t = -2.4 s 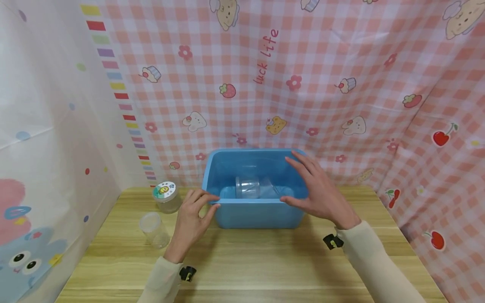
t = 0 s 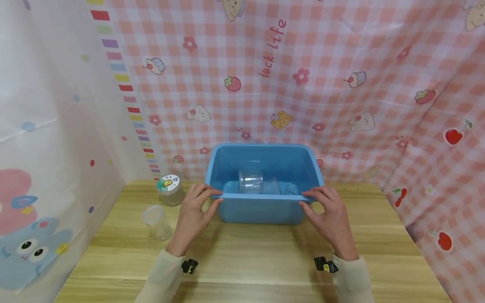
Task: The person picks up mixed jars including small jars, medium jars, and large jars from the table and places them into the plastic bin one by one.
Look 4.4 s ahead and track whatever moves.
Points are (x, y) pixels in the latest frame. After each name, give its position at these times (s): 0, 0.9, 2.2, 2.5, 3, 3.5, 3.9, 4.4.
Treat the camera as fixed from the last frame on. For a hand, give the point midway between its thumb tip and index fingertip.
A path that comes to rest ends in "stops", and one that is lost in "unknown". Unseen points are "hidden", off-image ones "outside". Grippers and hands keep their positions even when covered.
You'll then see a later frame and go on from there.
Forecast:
narrow clear jar with translucent lid: (158, 222) (158, 222) (158, 222) (158, 222) (159, 223) (159, 223) (162, 224) (170, 220)
left hand: (222, 194) (211, 194) (164, 198) (161, 203) (160, 210) (162, 214) (165, 213) (174, 209)

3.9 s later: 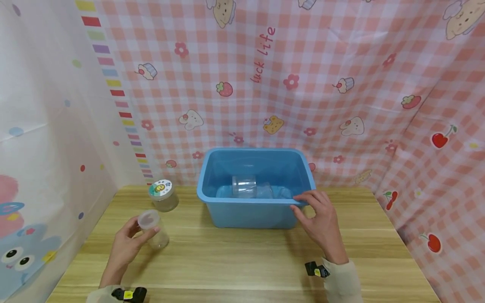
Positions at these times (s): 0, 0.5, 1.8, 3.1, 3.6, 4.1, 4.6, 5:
narrow clear jar with translucent lid: (153, 229) (161, 225) (169, 204) (198, 173) (209, 172) (225, 190) stops
left hand: (157, 218) (165, 214) (175, 194) (203, 164) (213, 159) (212, 156) (208, 156) (205, 161)

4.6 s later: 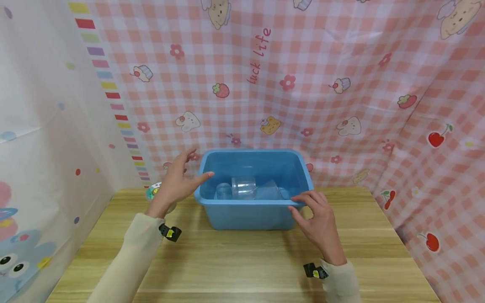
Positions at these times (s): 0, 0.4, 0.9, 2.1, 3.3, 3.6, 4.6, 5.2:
wide clear jar with cartoon lid: (155, 193) (155, 193) (155, 193) (155, 193) (160, 198) (161, 198) (162, 196) (165, 191)
left hand: (205, 158) (202, 162) (189, 166) (162, 176) (159, 189) (161, 191) (161, 189) (163, 184)

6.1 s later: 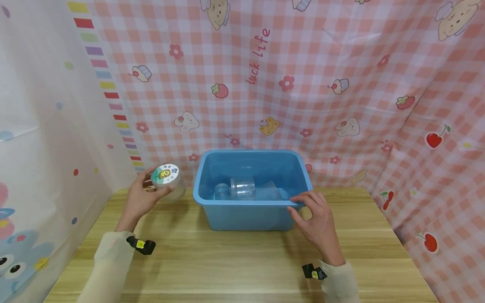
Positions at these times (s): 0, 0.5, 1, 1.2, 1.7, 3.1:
wide clear jar with cartoon lid: (168, 182) (168, 176) (171, 171) (174, 170) (182, 167) (228, 189)
left hand: (167, 175) (168, 169) (171, 165) (173, 164) (181, 162) unknown

